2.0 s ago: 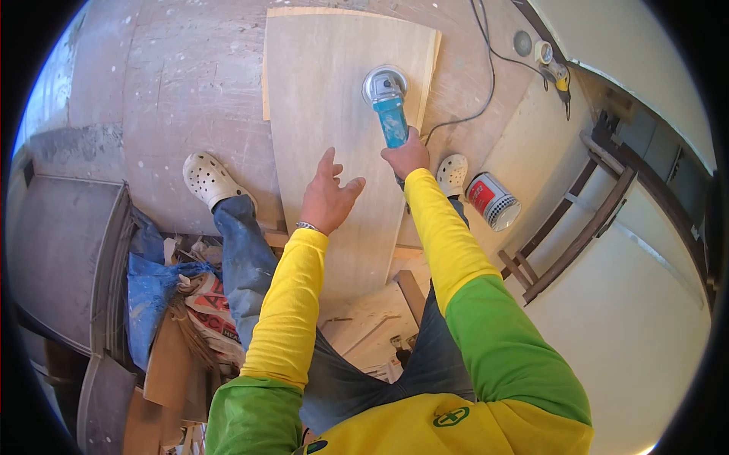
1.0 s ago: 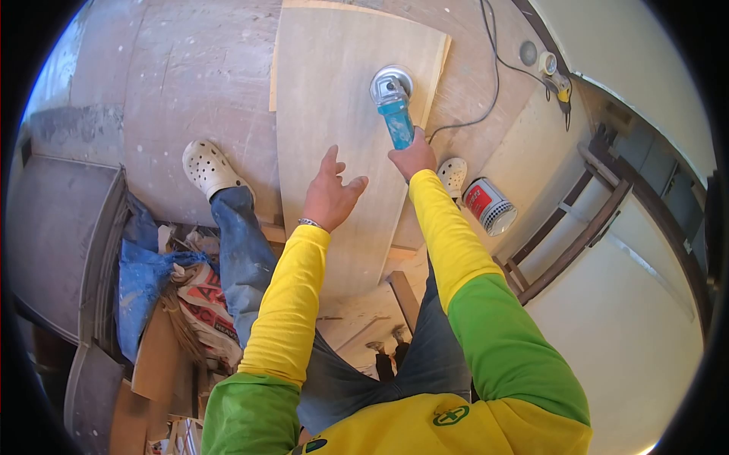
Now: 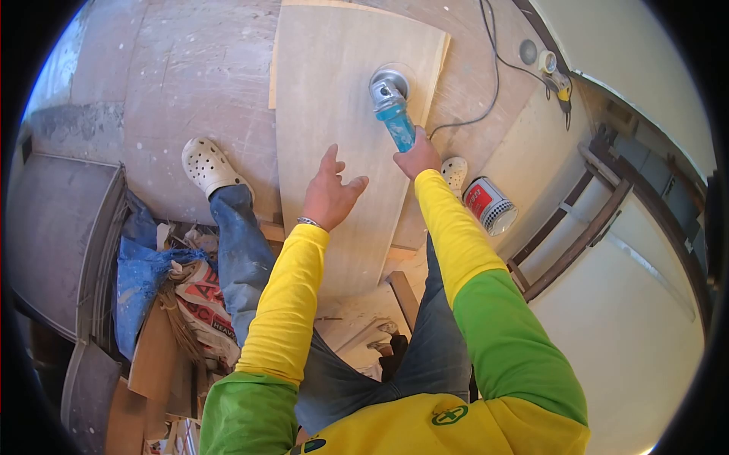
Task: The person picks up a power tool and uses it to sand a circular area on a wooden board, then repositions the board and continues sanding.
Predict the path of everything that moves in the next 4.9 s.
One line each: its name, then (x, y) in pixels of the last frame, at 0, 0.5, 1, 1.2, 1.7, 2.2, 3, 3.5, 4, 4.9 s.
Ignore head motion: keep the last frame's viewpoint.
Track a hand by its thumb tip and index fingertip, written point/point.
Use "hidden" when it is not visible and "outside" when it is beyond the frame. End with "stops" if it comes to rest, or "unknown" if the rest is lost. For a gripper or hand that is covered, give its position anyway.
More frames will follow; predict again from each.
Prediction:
teal corded angle grinder: (393, 109) (457, 158) (522, 175) (523, 134) (549, 132) (461, 243) (404, 92) (402, 82) (400, 81) (403, 76)
left hand: (364, 177)/(330, 145) (356, 190)/(326, 153) (307, 300)/(283, 268) (323, 245)/(272, 193) (145, 60)/(168, 13) (123, 184)/(166, 131) (213, 51)/(189, 50) (208, 46)/(190, 43) (210, 43)/(191, 40) (212, 40)/(193, 38)
right hand: (401, 150)/(414, 132) (444, 190)/(460, 175) (515, 216)/(517, 200) (509, 173)/(512, 161) (521, 116)/(517, 131) (432, 220)/(418, 216) (379, 81)/(385, 102) (378, 73)/(380, 92) (376, 68)/(379, 91) (376, 67)/(381, 90)

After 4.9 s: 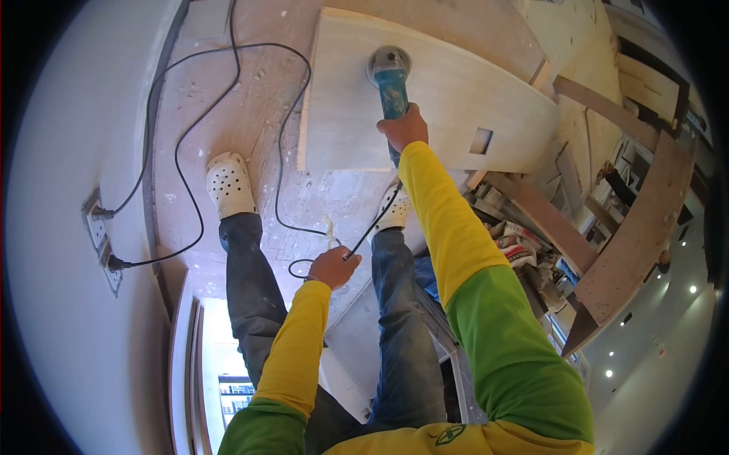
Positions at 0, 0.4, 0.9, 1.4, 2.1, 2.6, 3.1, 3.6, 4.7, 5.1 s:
teal corded angle grinder: (392, 89) (389, 91) (405, 100) (402, 84) (398, 81) (395, 80) (393, 82) (390, 87) (393, 93) (393, 94)
right hand: (385, 122)/(404, 110) (383, 124)/(403, 111) (388, 125)/(402, 119) (383, 107)/(396, 105) (378, 103)/(392, 104) (377, 105)/(394, 104) (376, 108)/(395, 106) (378, 119)/(399, 110) (393, 127)/(409, 111) (396, 128)/(410, 112)

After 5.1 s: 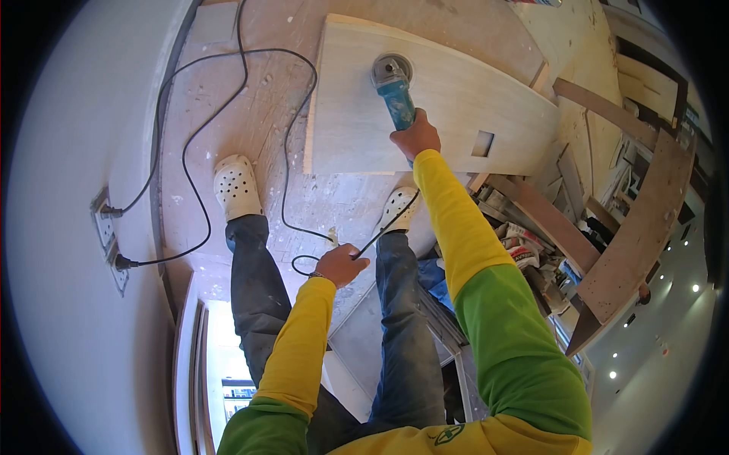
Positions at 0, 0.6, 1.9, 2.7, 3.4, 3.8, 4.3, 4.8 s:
teal corded angle grinder: (398, 98) (396, 103) (521, 248) (440, 104) (408, 65) stops
left hand: (368, 258)/(354, 254) (374, 262)/(362, 253) (352, 323)/(344, 311) (268, 101)/(270, 92) (175, 111)/(194, 63) (172, 99)/(194, 56) stops
right hand: (400, 131)/(413, 116) (407, 134)/(418, 117) (503, 272)/(505, 261) (418, 97)/(422, 116) (387, 52)/(391, 74) unknown

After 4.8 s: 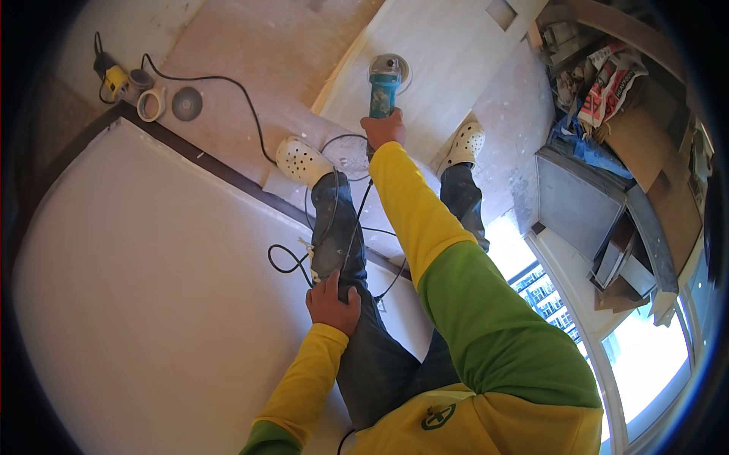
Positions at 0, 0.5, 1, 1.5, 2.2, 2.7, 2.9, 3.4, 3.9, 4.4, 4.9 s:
teal corded angle grinder: (384, 93) (381, 97) (380, 107) (393, 98) (385, 100) (382, 105) (402, 112) (471, 105) hidden (639, 46) (678, 103)
left hand: (352, 288)/(335, 268) (354, 288)/(336, 269) (356, 288)/(339, 269) (359, 288)/(342, 269) (361, 288)/(344, 268) (363, 287)/(345, 268) (362, 284)/(344, 266) (332, 275)/(310, 257) (165, 99)/(160, 116) unknown
right hand: (367, 117)/(390, 109) (368, 123)/(390, 112) (372, 134)/(391, 120) (383, 126)/(402, 112) (381, 128)/(399, 113) (382, 133)/(400, 117) (396, 142)/(415, 126) (425, 147)/(449, 133) unknown

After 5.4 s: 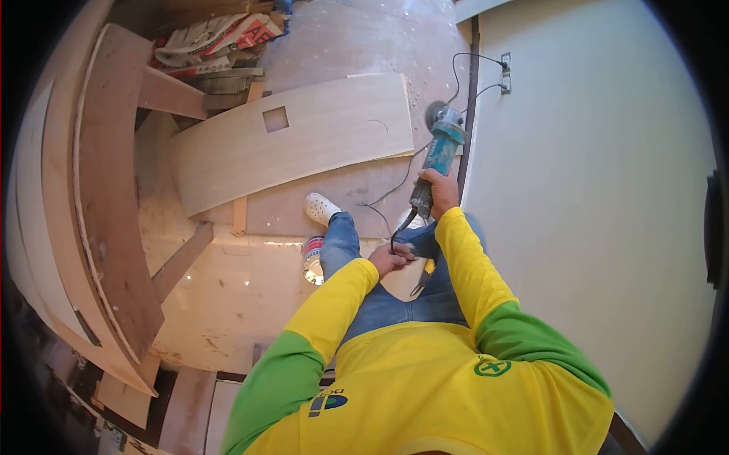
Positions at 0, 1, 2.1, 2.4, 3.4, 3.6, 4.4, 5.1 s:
teal corded angle grinder: (442, 146) (434, 160) (467, 140) (476, 152) (401, 147) (393, 144) (385, 142) (386, 142)
metal can with red label: (313, 259) (327, 265) hidden hidden hidden hidden hidden hidden
left hand: (402, 259)/(407, 252) (335, 257)/(336, 258) (376, 210)/(374, 201) (379, 202)/(373, 195) (411, 155)/(401, 160) (404, 152)/(395, 159) (396, 148)/(389, 156) (395, 147)/(388, 155)
right hand: (422, 170)/(428, 164) (421, 169)/(422, 167) (445, 144)/(442, 143) (456, 154)/(458, 150) (403, 160)/(409, 158) (398, 156)/(404, 154) (390, 153)/(397, 151) (388, 152)/(396, 150)

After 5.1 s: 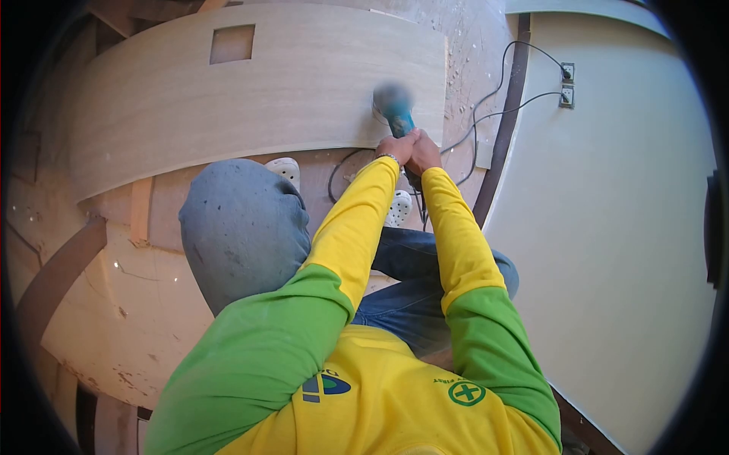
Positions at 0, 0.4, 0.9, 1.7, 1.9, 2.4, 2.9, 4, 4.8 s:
teal corded angle grinder: (399, 116) (397, 116) (398, 115) (401, 120) (400, 119) (399, 120) (398, 121) (417, 117) (407, 120)
left hand: (415, 125)/(394, 141) (416, 126)/(394, 141) (419, 125)/(393, 141) (421, 131)/(403, 146) (421, 132)/(403, 145) (420, 131)/(401, 147) (420, 130)/(400, 145) (451, 127)/(439, 139) (436, 126)/(424, 141)

